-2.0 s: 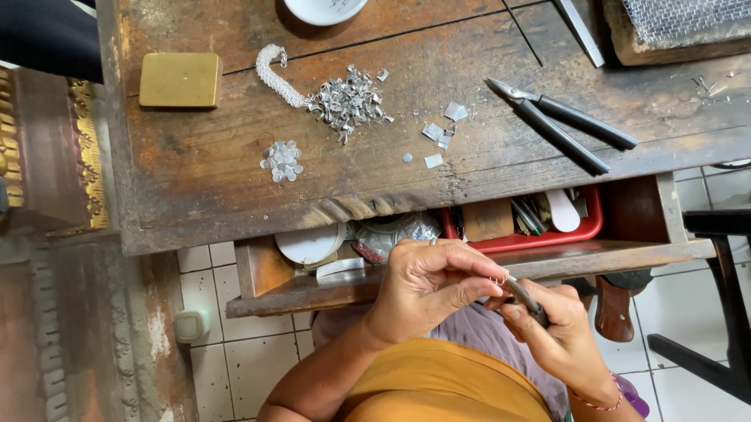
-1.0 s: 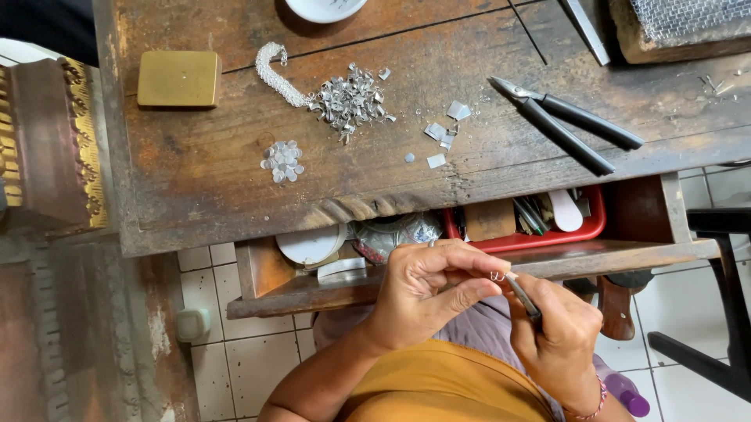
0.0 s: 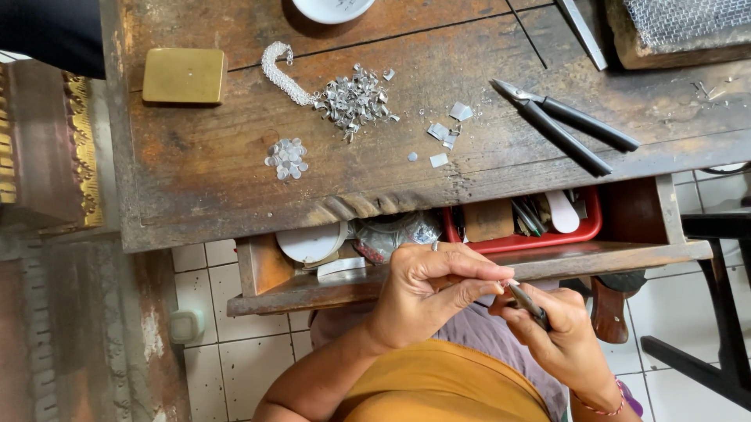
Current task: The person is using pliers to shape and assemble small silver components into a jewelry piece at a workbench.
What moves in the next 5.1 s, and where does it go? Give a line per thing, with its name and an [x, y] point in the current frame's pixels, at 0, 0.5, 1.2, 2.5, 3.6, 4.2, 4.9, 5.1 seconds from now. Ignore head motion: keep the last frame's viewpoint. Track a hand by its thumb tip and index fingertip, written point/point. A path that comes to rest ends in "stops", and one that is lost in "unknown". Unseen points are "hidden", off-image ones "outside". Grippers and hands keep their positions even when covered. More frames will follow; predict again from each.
dark-handled needle-nose pliers: [529, 305] [530, 307] [537, 279] [520, 291] [532, 310] [535, 310] [531, 303] [536, 303]
small silver wire jewelry piece: [505, 285] [505, 285] [479, 239] [482, 261] [510, 297] [513, 292] [513, 288] [513, 282]
left hand: [497, 288]/[508, 276] [500, 290]/[507, 277] [477, 250]/[473, 234] [479, 268]/[485, 253] [509, 309]/[509, 291] [513, 302]/[515, 287] [515, 299]/[517, 283] [506, 285]/[517, 274]
right hand: [505, 311]/[496, 298] [509, 321]/[503, 327] [523, 290]/[505, 272] [503, 298]/[496, 285] [513, 306]/[517, 316] [522, 300]/[510, 289] [535, 288]/[522, 281] [513, 303]/[510, 312]

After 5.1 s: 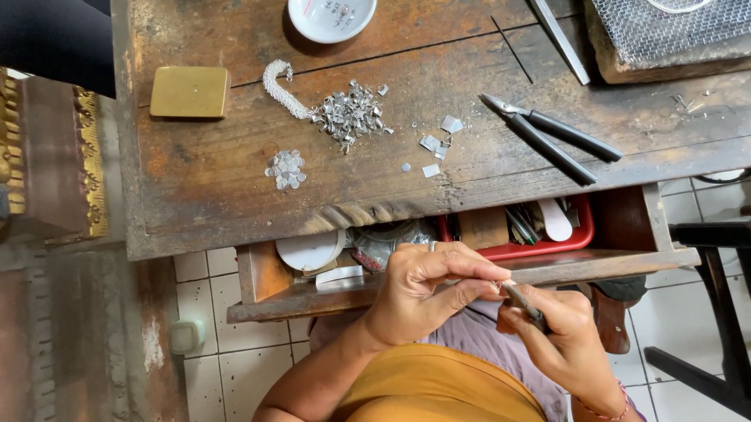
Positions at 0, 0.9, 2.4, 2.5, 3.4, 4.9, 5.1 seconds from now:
dark-handled needle-nose pliers: [527, 307] [529, 311] [523, 293] [523, 300] stops
small silver wire jewelry piece: [500, 285] [500, 290] [496, 261] [493, 269] [489, 276] [496, 279] [495, 279]
left hand: [493, 288]/[504, 278] [494, 296]/[500, 285] [495, 272]/[498, 257] [492, 279]/[499, 260] [490, 284]/[495, 268] [494, 288]/[502, 269] [497, 288]/[504, 272]
right hand: [504, 307]/[502, 316] [511, 322]/[486, 324] [520, 291]/[509, 266] [512, 304]/[501, 273] [506, 302]/[500, 279] [504, 307]/[501, 309] [505, 306]/[504, 305]

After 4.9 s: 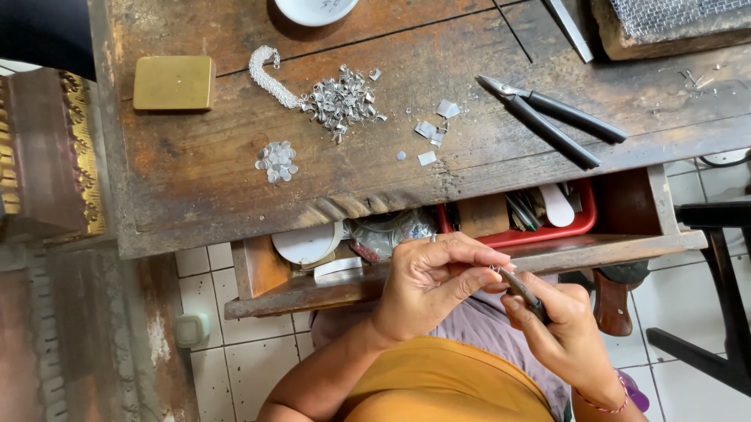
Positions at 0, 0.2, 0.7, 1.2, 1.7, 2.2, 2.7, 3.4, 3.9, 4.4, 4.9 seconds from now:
left hand: [495, 280]/[503, 260] [498, 279]/[505, 262] [495, 275]/[503, 261] [501, 280]/[506, 265] [500, 282]/[503, 268] [501, 281]/[507, 262] [500, 289]/[511, 268] [501, 286]/[498, 266] [501, 288]/[498, 277] [501, 289]/[499, 275] [498, 284]/[496, 271]
right hand: [505, 296]/[503, 298] [507, 295]/[506, 294] [502, 292]/[505, 300] [517, 281]/[512, 272] [530, 281]/[521, 271] [515, 297]/[503, 287] [513, 308]/[501, 320] [506, 299]/[503, 316] [506, 307]/[492, 318] [507, 307]/[495, 326] [507, 306]/[493, 324]

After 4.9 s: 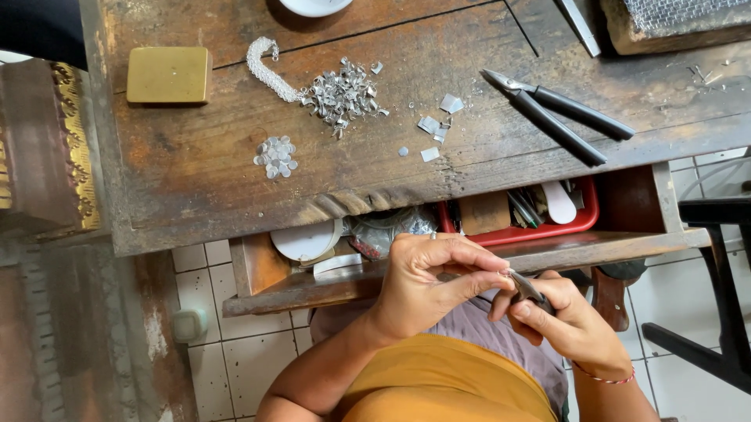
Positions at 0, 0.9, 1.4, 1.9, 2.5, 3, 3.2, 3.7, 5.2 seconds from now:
dark-handled needle-nose pliers: [532, 293] [540, 293] [535, 295] [535, 300] [706, 158] [676, 128] [658, 111] stops
black-handled wire cutters: [554, 114] [554, 114] [554, 114] [554, 114] [554, 114] [554, 114] [560, 109] [508, 263] [490, 273]
small silver wire jewelry piece: [506, 273] [505, 263] [503, 263] [505, 259] [418, 227] [431, 206] [428, 211] [433, 231] [440, 246]
left hand: [504, 282]/[503, 269] [506, 278]/[500, 263] [501, 275]/[497, 263] [500, 274]/[503, 254] [414, 233]/[412, 225] [437, 218]/[431, 197] [432, 223]/[428, 200] [438, 243]/[435, 222] [440, 256]/[443, 239]
right hand: [512, 304]/[496, 321] [520, 288]/[508, 273] [511, 292]/[509, 283] [509, 288]/[496, 274] [690, 168]/[698, 130] [556, 140]/[584, 98] [553, 114]/[572, 107] [480, 274]/[464, 260] [466, 286]/[447, 270]

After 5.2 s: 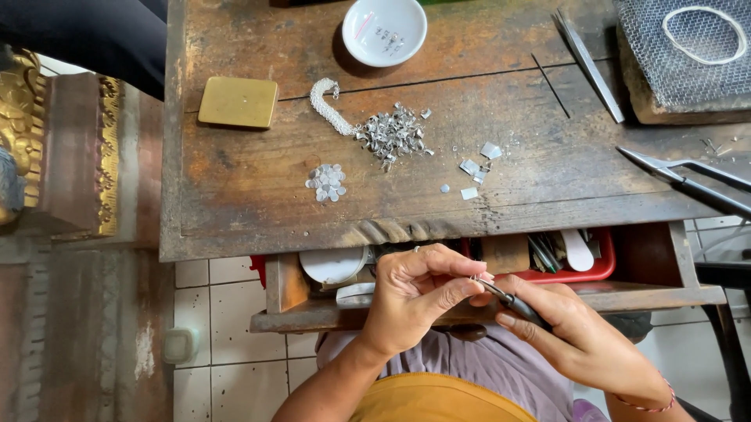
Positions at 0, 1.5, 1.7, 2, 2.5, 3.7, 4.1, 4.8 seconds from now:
dark-handled needle-nose pliers: [684, 179] [679, 177] [696, 179] [707, 310] [543, 320] [537, 337] [537, 333] [549, 331]
black-handled wire cutters: [521, 308] [590, 183] stops
small silver wire jewelry piece: [478, 278] hidden [467, 258] [477, 260] [483, 275] [507, 299] [513, 304] [514, 300]
left hand: [477, 287]/[480, 271] [451, 256]/[462, 246] [466, 264]/[470, 248] [478, 268]/[481, 250] [487, 284]/[490, 265] [501, 306]/[511, 288] [506, 312]/[515, 296] [511, 309]/[516, 291]
right hand: [496, 320]/[476, 303] [675, 184]/[681, 173] [701, 192]/[698, 184] [700, 235]/[680, 234] [522, 321]/[507, 304] [514, 333]/[495, 335] [514, 333]/[506, 346] [518, 331]/[505, 335]

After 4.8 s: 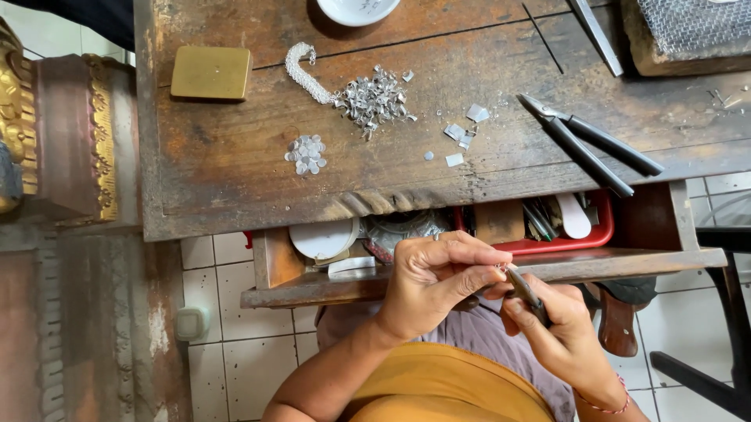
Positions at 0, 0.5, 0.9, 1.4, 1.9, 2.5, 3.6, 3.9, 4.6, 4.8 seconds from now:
dark-handled needle-nose pliers: [528, 295] [539, 304] [551, 306] [554, 307] [555, 312] [547, 307] [545, 297] [545, 300] stops
small silver wire jewelry piece: [501, 267] [524, 279] [540, 279] [543, 280] [544, 289] [532, 278] [534, 268] [528, 269] stops
left hand: [498, 276]/[504, 258] [519, 290]/[528, 273] [535, 287]/[543, 271] [539, 292]/[546, 271] [537, 297]/[546, 279] [528, 288]/[533, 271] [525, 276]/[531, 259] [525, 278]/[525, 262] [521, 281]/[522, 266] [519, 280]/[521, 267]
right hand: [509, 299]/[496, 304] [522, 311]/[501, 319] [534, 308]/[516, 309] [535, 306]/[525, 303] [539, 321]/[515, 329] [528, 309]/[517, 315] [525, 305]/[511, 321] [522, 297]/[518, 307] [524, 301]/[521, 314] [525, 304]/[512, 306]

